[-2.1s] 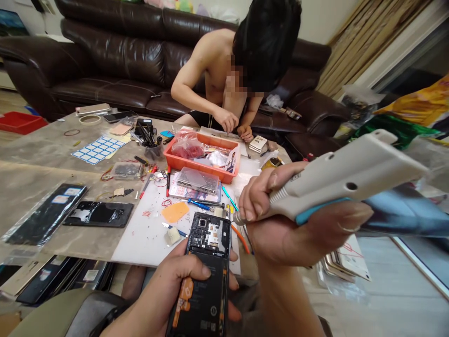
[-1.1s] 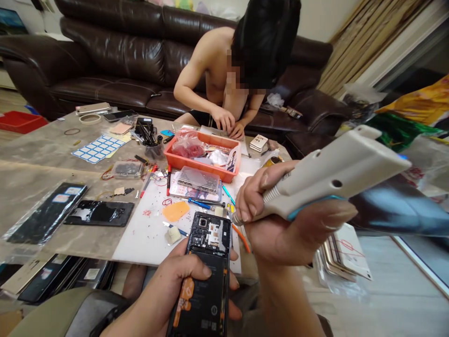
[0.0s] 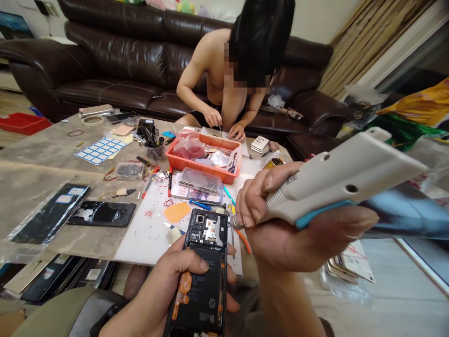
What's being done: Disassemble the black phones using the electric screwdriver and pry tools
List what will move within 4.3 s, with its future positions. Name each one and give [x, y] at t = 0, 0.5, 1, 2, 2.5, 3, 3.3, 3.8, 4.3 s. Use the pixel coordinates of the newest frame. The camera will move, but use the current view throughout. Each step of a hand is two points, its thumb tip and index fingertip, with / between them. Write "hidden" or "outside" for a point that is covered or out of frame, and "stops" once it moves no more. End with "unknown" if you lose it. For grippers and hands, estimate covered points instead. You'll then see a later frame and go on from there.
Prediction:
gray and blue electric screwdriver: [325, 184] [321, 183] [319, 184] [326, 186] [300, 188] [297, 191] [296, 200] [286, 206] [281, 204]
left hand: [208, 265]/[220, 251] [208, 267]/[218, 247] [207, 267]/[219, 248] [205, 263]/[222, 251] [206, 262]/[222, 257] [205, 260]/[218, 252] [205, 262]/[212, 238] [206, 264]/[210, 239] [209, 267]/[212, 232]

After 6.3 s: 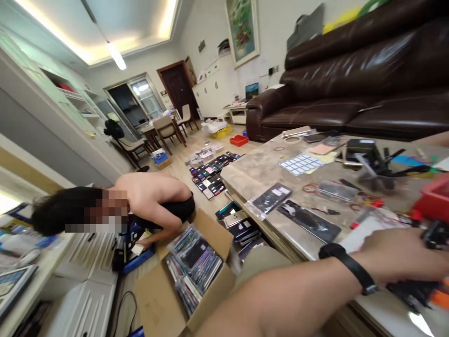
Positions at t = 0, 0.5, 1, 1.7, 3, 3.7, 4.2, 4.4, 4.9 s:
opened black phone with exposed battery: [429, 257] [445, 262] outside outside outside outside outside outside outside

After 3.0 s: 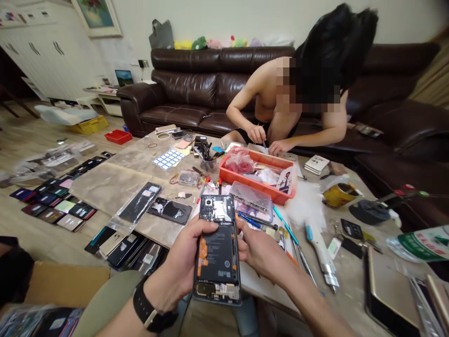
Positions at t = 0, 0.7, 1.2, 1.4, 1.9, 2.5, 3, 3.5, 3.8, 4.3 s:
opened black phone with exposed battery: [217, 248] [223, 254] [228, 256] [229, 258] [232, 260] [238, 259] [237, 260] [235, 259] [239, 260] [238, 266]
thin blue metal pry tool: hidden [306, 206] [301, 210] [300, 211] [311, 219] [310, 228] [305, 228] [297, 226] [277, 210] [277, 206]
black and silver motherboard cover: [217, 208] [222, 217] [226, 219] [227, 219] [228, 221] [230, 222] [229, 222] [226, 221] [230, 221] [235, 226]
left hand: [217, 225]/[233, 225] [227, 233]/[231, 229] [233, 233]/[237, 230] [235, 234]/[238, 229] [239, 236]/[241, 231] [249, 234]/[235, 224] [247, 231]/[235, 223] [245, 232]/[232, 221] [246, 235]/[240, 229] [249, 238]/[244, 231]

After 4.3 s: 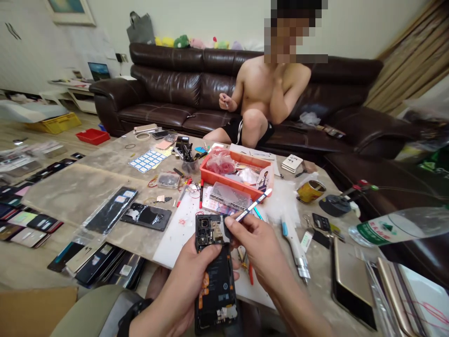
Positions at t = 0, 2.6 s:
opened black phone with exposed battery: [214, 271] [230, 286]
black and silver motherboard cover: [212, 229] [187, 236]
left hand: [225, 242]/[222, 234] [236, 271]/[241, 252]
right hand: [225, 217]/[225, 225] [240, 242]/[240, 244]

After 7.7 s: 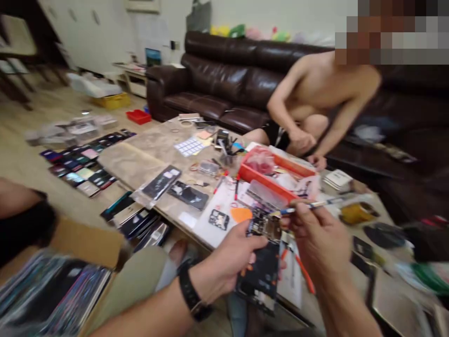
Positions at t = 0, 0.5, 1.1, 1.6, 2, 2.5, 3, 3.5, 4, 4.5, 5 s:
opened black phone with exposed battery: [261, 262] [270, 267] [270, 263] [270, 262] [269, 260] [266, 260] [266, 259] stops
thin blue metal pry tool: [309, 206] [314, 216] [306, 214] [316, 214] [308, 215] [305, 215] [303, 215] [300, 216] [301, 217] [297, 216] [302, 217]
left hand: [279, 239]/[275, 227] [288, 245]/[281, 235] [290, 244]/[282, 235] [289, 239]/[279, 230] [287, 242]/[278, 235] [285, 240]/[275, 232] [285, 240]/[274, 232] [286, 241]/[275, 234] [282, 240]/[270, 227] [287, 243]/[272, 230] [282, 239]/[270, 230]
right hand: [299, 203]/[293, 202] [295, 218]/[289, 220] [291, 215]/[286, 221] [298, 216]/[292, 219] [295, 216]/[289, 219] [293, 213]/[287, 218] [293, 213]/[286, 218] [287, 214]/[283, 219] [292, 216]/[286, 219] [285, 215]/[282, 223] [292, 215]/[287, 219]

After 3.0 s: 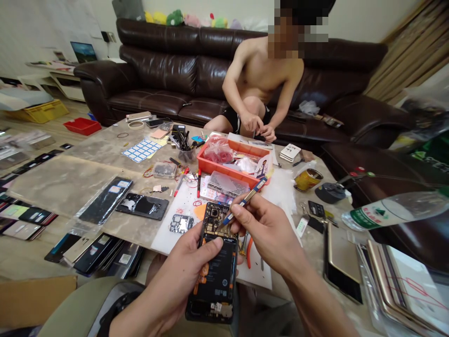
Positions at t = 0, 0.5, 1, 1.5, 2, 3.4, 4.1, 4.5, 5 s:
thin blue metal pry tool: [244, 202] [243, 203] [243, 205] [242, 204] [244, 204] [249, 199] [248, 200] [244, 201] [256, 196]
left hand: [229, 236]/[226, 226] [231, 236]/[227, 227] [227, 236]/[223, 221] [232, 238]/[226, 224] [227, 235]/[223, 224] [225, 235]/[220, 227] [224, 234]/[221, 224] [227, 235]/[222, 221] [223, 232]/[216, 220]
right hand: [232, 204]/[232, 208] [230, 205]/[230, 210] [233, 207]/[231, 210] [230, 206]/[230, 214] [232, 206]/[232, 210] [234, 205]/[232, 209] [233, 206]/[232, 211] [232, 202]/[233, 210] [242, 200]/[242, 204]

